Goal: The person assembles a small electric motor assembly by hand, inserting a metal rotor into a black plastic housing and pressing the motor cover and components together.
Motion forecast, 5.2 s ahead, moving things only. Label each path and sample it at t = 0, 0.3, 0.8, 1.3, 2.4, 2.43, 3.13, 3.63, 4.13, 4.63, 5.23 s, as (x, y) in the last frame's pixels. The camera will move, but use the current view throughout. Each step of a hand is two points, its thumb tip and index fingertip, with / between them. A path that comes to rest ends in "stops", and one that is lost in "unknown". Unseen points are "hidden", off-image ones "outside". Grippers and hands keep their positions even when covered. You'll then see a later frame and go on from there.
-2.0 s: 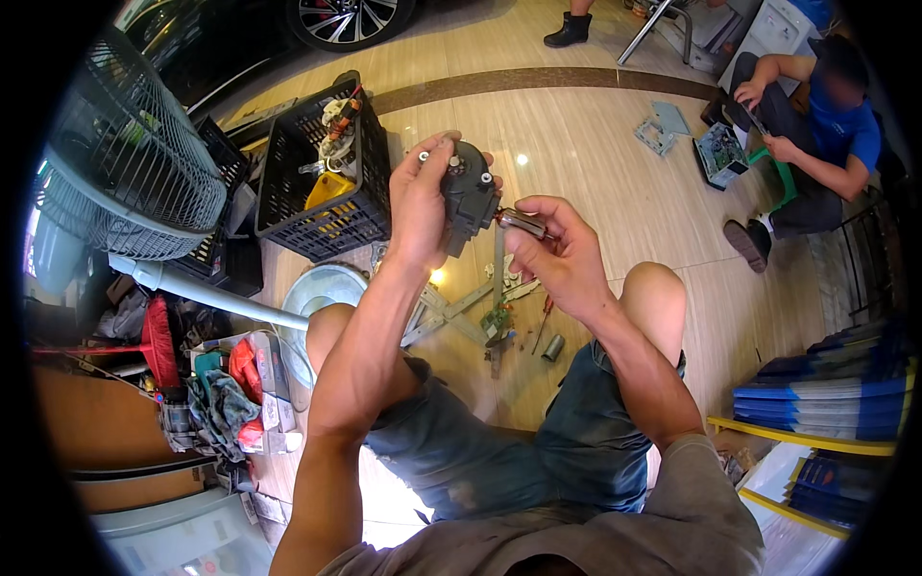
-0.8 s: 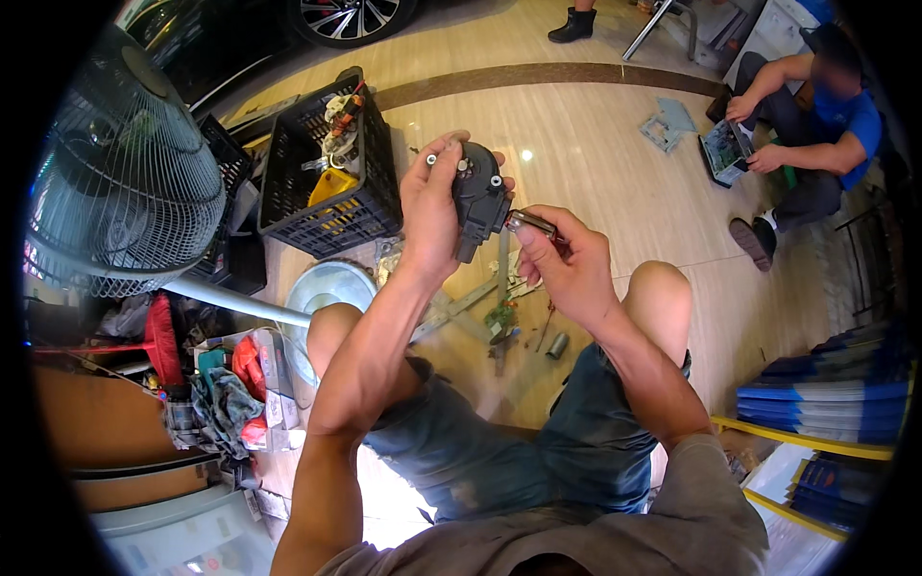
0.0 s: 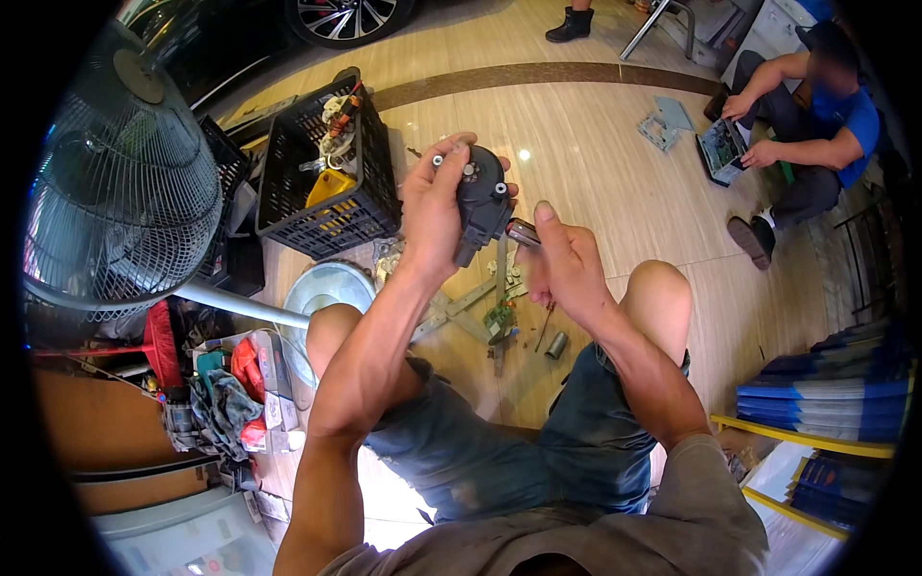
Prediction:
right hand: (540, 209)/(526, 257) (535, 212)/(526, 222) (534, 220)/(527, 256) (523, 240)/(524, 249) (524, 235)/(519, 253) (527, 232)/(519, 257) (528, 228)/(517, 241) (526, 228)/(516, 221) (533, 224)/(516, 217) (532, 226)/(518, 216) (526, 229)/(517, 226)

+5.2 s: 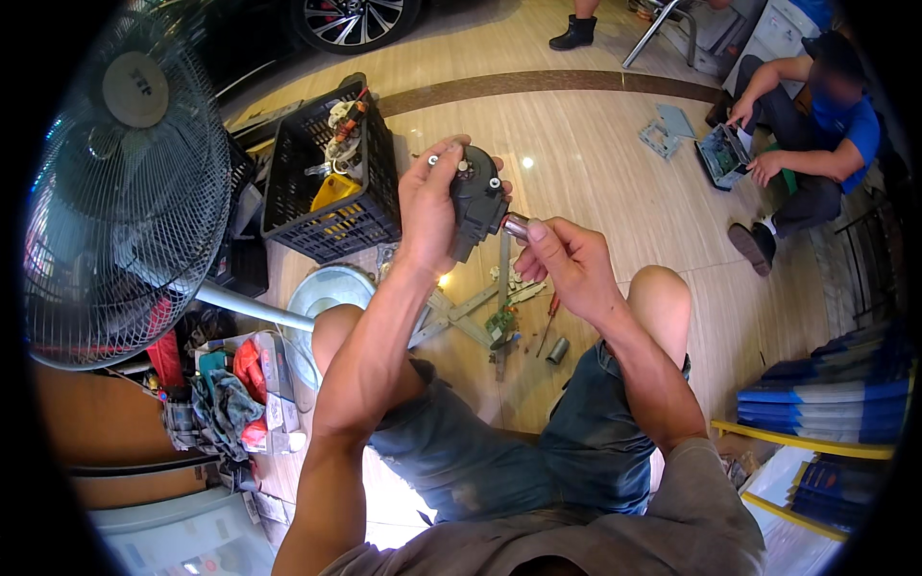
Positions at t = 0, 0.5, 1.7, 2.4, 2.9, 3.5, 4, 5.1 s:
right hand: (527, 233)/(518, 231) (525, 242)/(522, 231) (527, 230)/(522, 215) (519, 240)/(517, 227) (515, 242)/(513, 233) (514, 234)/(512, 223) (511, 238)/(515, 211) (517, 232)/(514, 214)

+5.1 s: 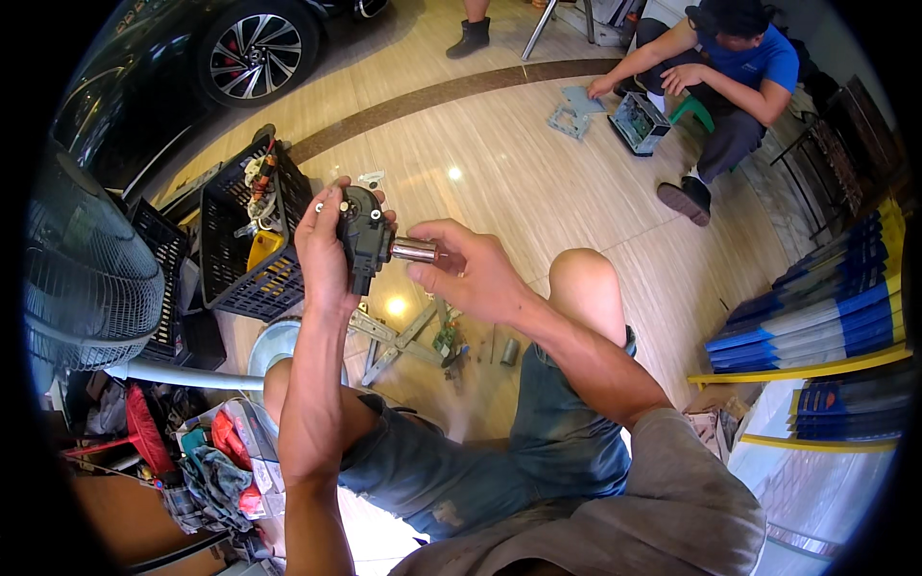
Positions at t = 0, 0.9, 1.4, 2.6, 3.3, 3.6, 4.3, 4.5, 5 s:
right hand: (413, 256)/(413, 238) (411, 261)/(412, 243) (409, 265)/(411, 253) (412, 262)/(410, 251) (415, 268)/(413, 258) (418, 261)/(415, 256) stops

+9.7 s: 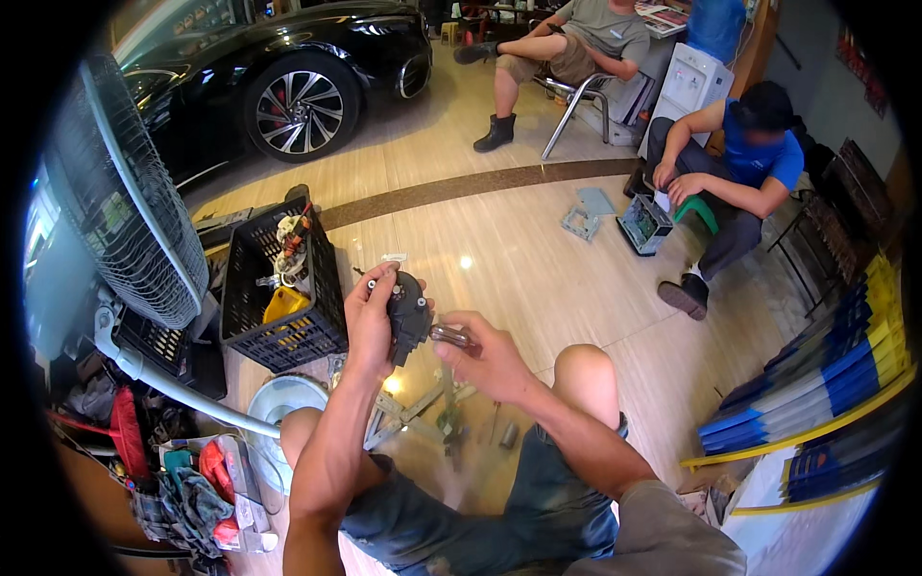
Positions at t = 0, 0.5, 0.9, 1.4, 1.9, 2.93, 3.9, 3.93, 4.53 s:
black plastic gear housing: (408, 317) (406, 315) (407, 339) (402, 329) (421, 324) (423, 318) stops
metal motor rotor: (451, 336) (448, 334) (449, 349) (448, 335) (465, 331) (469, 317) stops
left hand: (388, 269)/(399, 265) (386, 269)/(398, 264) (385, 296)/(400, 292) (373, 289)/(395, 287) (398, 285)/(423, 292) (400, 272)/(419, 289) stops
right hand: (438, 344)/(441, 332) (444, 336)/(443, 333) (435, 351)/(437, 346) (442, 337)/(439, 323) (459, 333)/(457, 330) (470, 325)/(472, 304) (473, 330)/(472, 313) stops

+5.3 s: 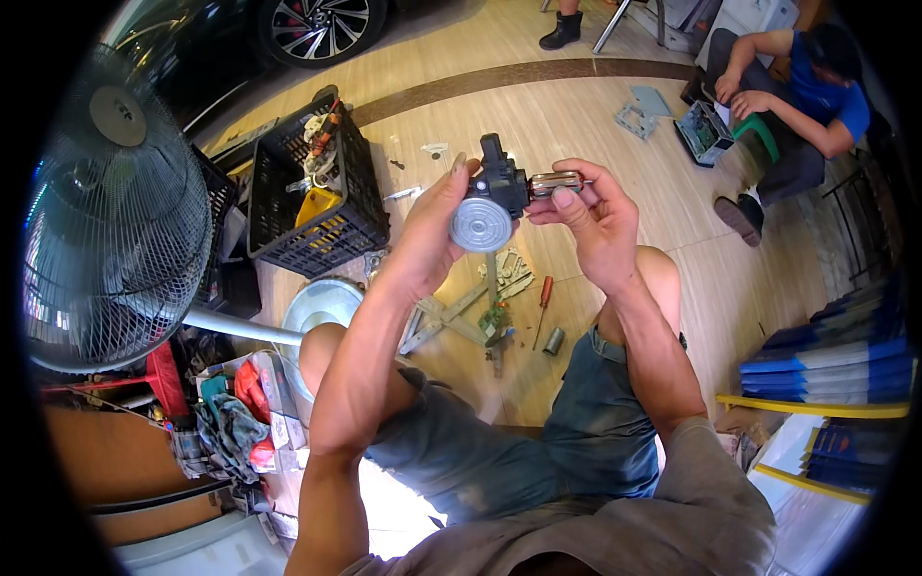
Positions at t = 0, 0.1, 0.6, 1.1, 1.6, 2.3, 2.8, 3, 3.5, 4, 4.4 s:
black plastic gear housing: (491, 197) (491, 198) (490, 195) (494, 198) (495, 204) (490, 203) (473, 235) (467, 240) (448, 223) (396, 225) (407, 203)
metal motor rotor: (555, 183) (555, 185) (551, 186) (548, 193) (551, 203) (541, 202) (507, 213) (498, 214) (469, 189) (437, 163) (410, 142)
cylindrical metal motor cover: (555, 340) (555, 340) (555, 340) (555, 340) (555, 340) (555, 340) (555, 340) (555, 340) (555, 340) (547, 335) (560, 297)
left hand: (445, 156)/(492, 166) (449, 159)/(498, 177) (484, 197)/(492, 180) (500, 224)/(503, 186) (502, 226)/(506, 195) (497, 213)/(503, 194) (474, 198)/(489, 216) (464, 199)/(479, 222) (418, 136)/(462, 167) (347, 139)/(389, 157) (364, 144)/(401, 163)
right hand: (559, 190)/(553, 163) (560, 190)/(553, 164) (560, 184)/(545, 177) (564, 175)/(555, 202) (569, 169)/(559, 222) (552, 190)/(551, 215) (511, 201)/(519, 222) (501, 192)/(508, 220) (553, 100)/(512, 152) (555, 327)/(576, 325) (572, 277)/(570, 279)

